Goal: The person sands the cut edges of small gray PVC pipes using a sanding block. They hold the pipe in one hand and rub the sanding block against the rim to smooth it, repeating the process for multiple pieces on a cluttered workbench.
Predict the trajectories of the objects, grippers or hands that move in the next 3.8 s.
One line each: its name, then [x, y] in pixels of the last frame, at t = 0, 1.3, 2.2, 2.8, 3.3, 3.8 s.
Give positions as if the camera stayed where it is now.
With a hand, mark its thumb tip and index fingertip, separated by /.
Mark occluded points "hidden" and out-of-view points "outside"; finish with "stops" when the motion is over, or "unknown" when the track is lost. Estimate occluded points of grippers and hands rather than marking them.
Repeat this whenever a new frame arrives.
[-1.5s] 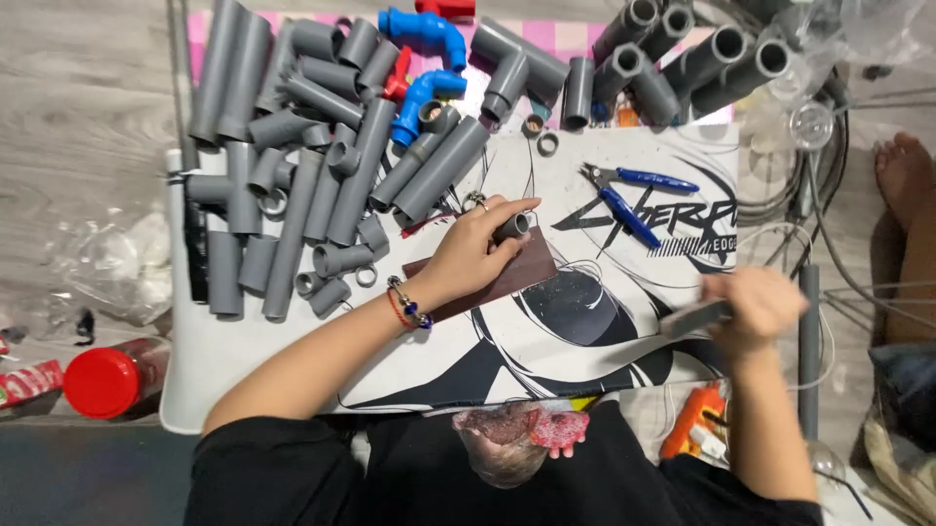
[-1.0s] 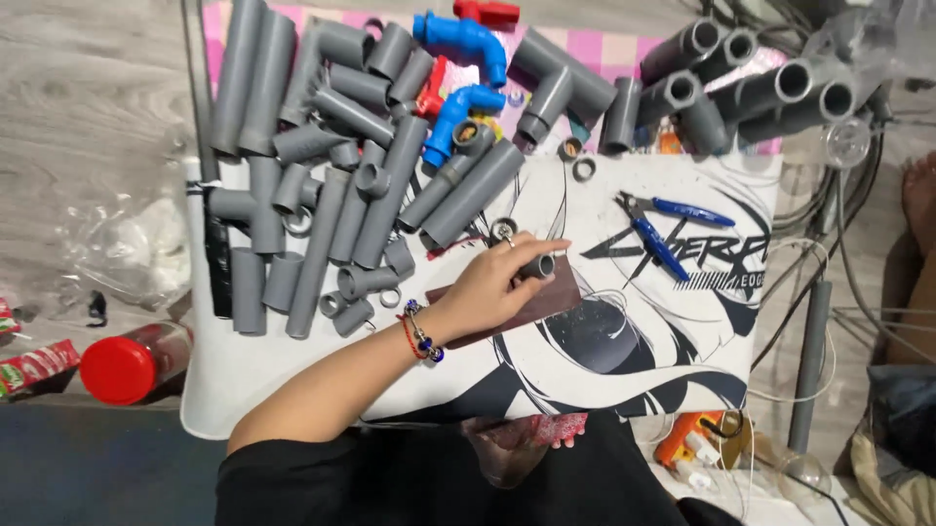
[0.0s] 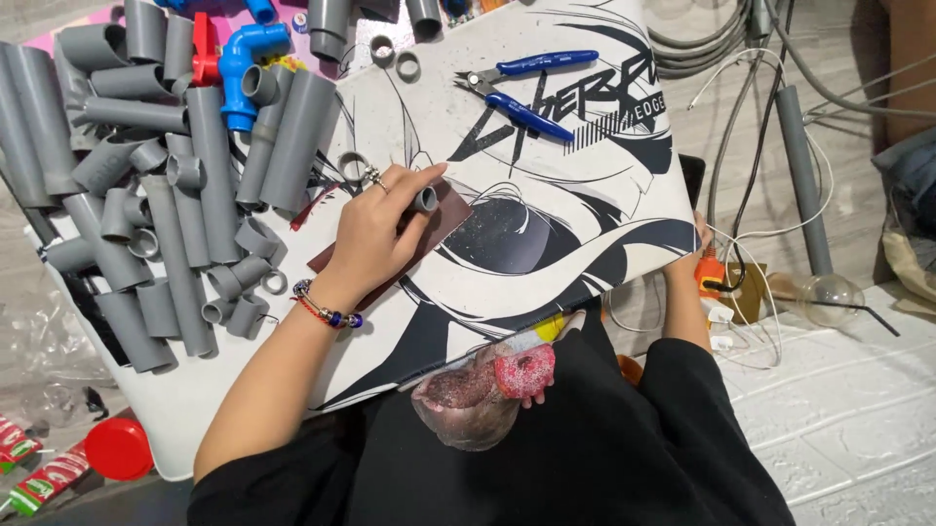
short gray PVC pipe piece: [423, 200] hidden [427, 188] [433, 183] stops
flat sanding block: [690, 181] [415, 265] [433, 195] [449, 179] [437, 202] [443, 197]
left hand: [423, 208]/[444, 170] [474, 225]/[474, 194] [453, 217]/[442, 178] [454, 202]/[446, 166] [453, 207]/[448, 169] [447, 200]/[449, 165]
right hand: [682, 209]/[687, 211] [428, 237]/[430, 216] [437, 187]/[479, 153] [448, 168]/[497, 133] [432, 207]/[474, 168] [437, 203]/[477, 163]

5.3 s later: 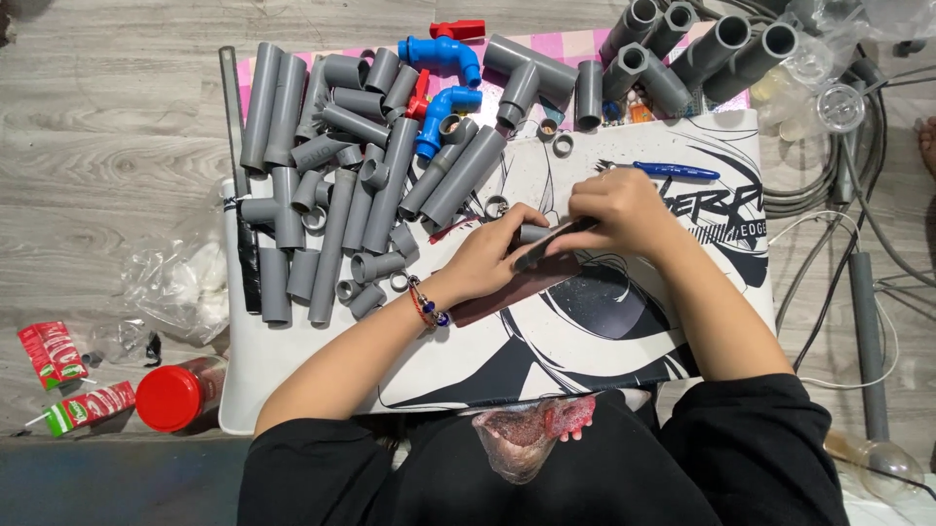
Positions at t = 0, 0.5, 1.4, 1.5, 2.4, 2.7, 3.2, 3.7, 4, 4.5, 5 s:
flat sanding block: [550, 243] [538, 255] [542, 248] [534, 256] [552, 230] [557, 224] [533, 257] [545, 242] [536, 253] [558, 225] [540, 248]
right hand: [542, 246]/[585, 223] [535, 257]/[579, 233] [537, 246]/[581, 221] [525, 256]/[567, 236] [547, 221]/[590, 196] [550, 214]/[595, 195] [527, 257]/[566, 231] [538, 240]/[577, 214] [528, 250]/[565, 224] [550, 221]/[588, 196] [533, 241]/[571, 218]

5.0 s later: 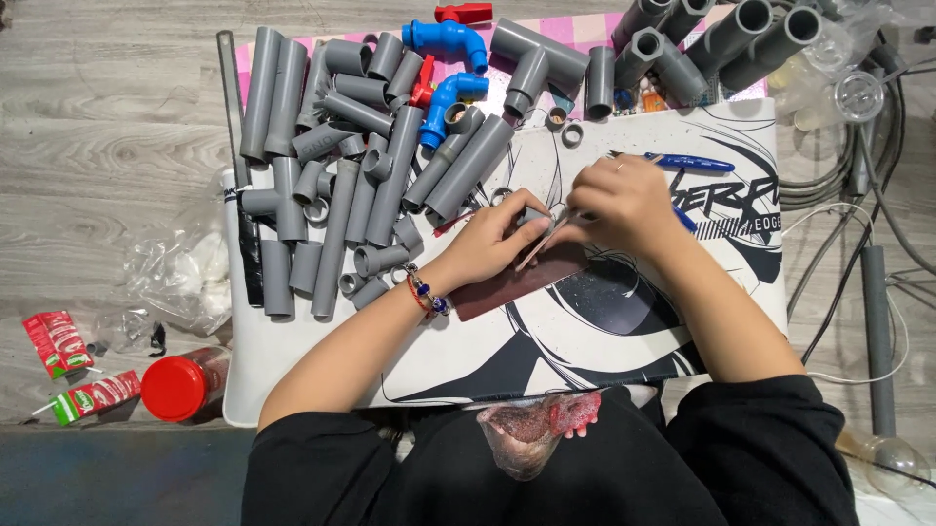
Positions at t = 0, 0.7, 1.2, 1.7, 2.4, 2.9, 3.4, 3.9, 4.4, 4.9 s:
flat sanding block: [546, 238] [553, 231] [540, 245] [556, 222] [556, 220] [546, 234] [533, 248] [550, 225] [538, 243] [541, 238]
right hand: [539, 230]/[578, 207] [543, 227]/[584, 202] [535, 232]/[574, 215] [548, 216]/[591, 195] [546, 213]/[587, 195] [541, 225]/[578, 206] [528, 251]/[566, 223] [545, 225]/[590, 202] [530, 244]/[573, 224] [533, 235]/[576, 215]

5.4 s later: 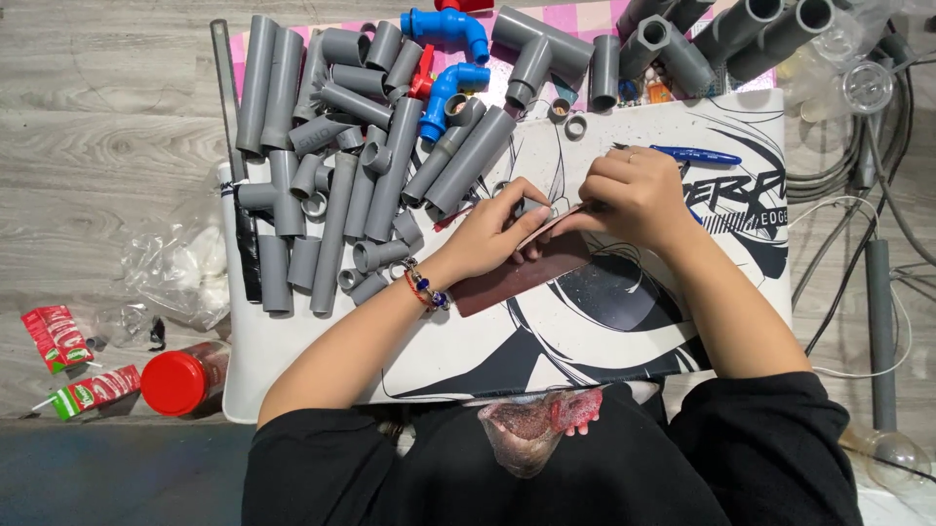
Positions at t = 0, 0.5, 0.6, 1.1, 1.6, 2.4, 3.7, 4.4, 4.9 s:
flat sanding block: [554, 222] [554, 223] [553, 225] [542, 239] [549, 227] [551, 226] [564, 212] [538, 249] [548, 231]
right hand: [549, 221]/[594, 200] [550, 221]/[596, 199] [547, 225]/[592, 202] [535, 234]/[575, 219] [538, 228]/[583, 209] [538, 230]/[583, 207] [555, 210]/[601, 190] [562, 236]/[568, 224] [568, 203]/[585, 200]

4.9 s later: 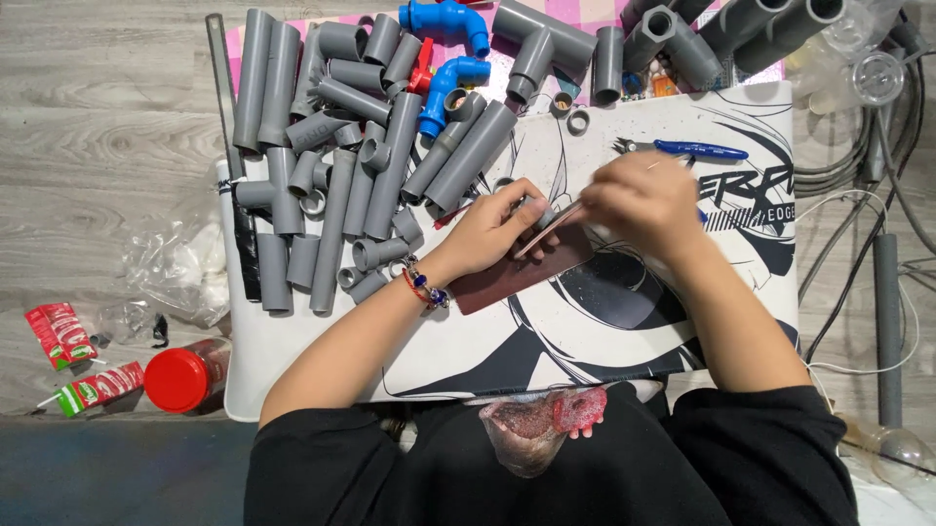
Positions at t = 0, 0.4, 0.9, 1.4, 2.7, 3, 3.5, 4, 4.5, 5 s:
flat sanding block: [551, 228] [561, 218] [585, 200] [567, 220] [655, 171] [574, 229] [613, 164] [572, 228] [579, 219] [579, 220]
left hand: [544, 201]/[549, 214] [545, 203]/[546, 216] [546, 205]/[548, 218] [546, 208]/[548, 219] [534, 188]/[544, 212] [547, 206]/[546, 228] [546, 212]/[548, 223] stops
right hand: [572, 199]/[590, 196] [580, 193]/[598, 190] [608, 175]/[624, 172] [582, 195]/[600, 189] [634, 159]/[647, 159] [559, 225]/[581, 201] [605, 166]/[621, 158] [552, 230]/[576, 207] [563, 216]/[589, 202] [565, 214]/[586, 202]

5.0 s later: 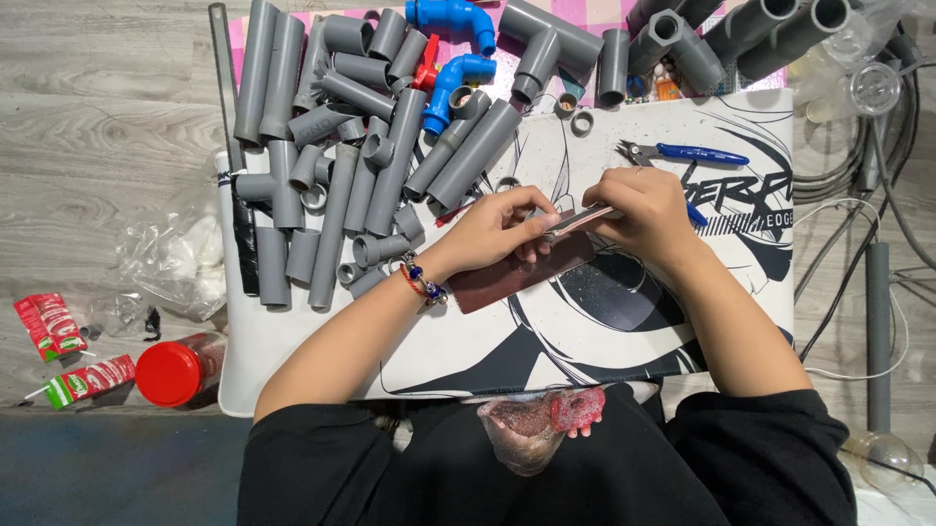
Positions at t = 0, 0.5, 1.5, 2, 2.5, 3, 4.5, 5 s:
flat sanding block: [581, 221] [578, 223] [572, 231] [569, 235] [567, 237] [563, 238] stops
right hand: [567, 214]/[588, 202] [565, 215]/[586, 206] [568, 210]/[582, 212] [566, 215]/[581, 214] [564, 222]/[582, 218] [562, 227]/[578, 220] [566, 229]/[580, 224] [565, 234]/[583, 228]

